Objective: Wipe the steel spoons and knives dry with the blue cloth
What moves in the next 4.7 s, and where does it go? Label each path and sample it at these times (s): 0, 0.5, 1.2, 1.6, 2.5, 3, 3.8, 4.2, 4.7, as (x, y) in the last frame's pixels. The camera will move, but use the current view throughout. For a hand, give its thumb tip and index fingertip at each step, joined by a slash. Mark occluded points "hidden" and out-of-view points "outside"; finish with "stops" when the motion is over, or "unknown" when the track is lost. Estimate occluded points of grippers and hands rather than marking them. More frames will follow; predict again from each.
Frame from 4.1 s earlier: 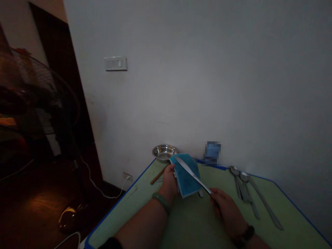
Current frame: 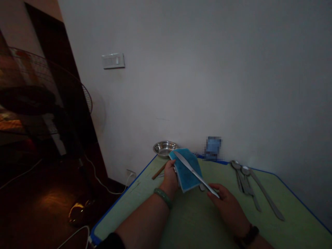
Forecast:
right hand: (210, 191)/(207, 187) (212, 191)/(212, 186) (209, 194)/(208, 193) stops

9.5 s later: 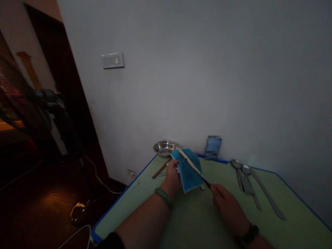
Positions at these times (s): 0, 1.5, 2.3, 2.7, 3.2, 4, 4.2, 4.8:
blue cloth: (189, 171) hidden (185, 168) (186, 169) (190, 171) (195, 175) (196, 175) (193, 173)

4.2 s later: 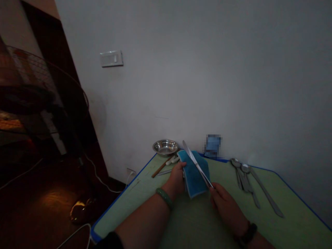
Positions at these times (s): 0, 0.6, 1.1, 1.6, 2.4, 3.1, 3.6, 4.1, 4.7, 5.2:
blue cloth: (196, 174) (193, 172) (189, 170) (187, 168) (184, 166) (182, 165) (184, 165) (187, 167) (191, 169) (191, 170)
steel table knife: (198, 167) (197, 167) (195, 169) (194, 169) (194, 171) (191, 171) (192, 174) (193, 172) stops
left hand: (188, 163)/(197, 164) (185, 161)/(195, 162) (182, 160)/(190, 159) (179, 159)/(186, 158) (176, 158)/(183, 156) (175, 158)/(180, 156) (176, 159)/(182, 157) (180, 160)/(188, 157) (183, 161)/(191, 158) (184, 162)/(193, 160)
right hand: (210, 187)/(205, 188) (210, 188)/(205, 189) (211, 188)/(205, 184) (212, 189)/(206, 183) (211, 189)/(206, 185) (209, 189)/(205, 182) (208, 192)/(204, 182) stops

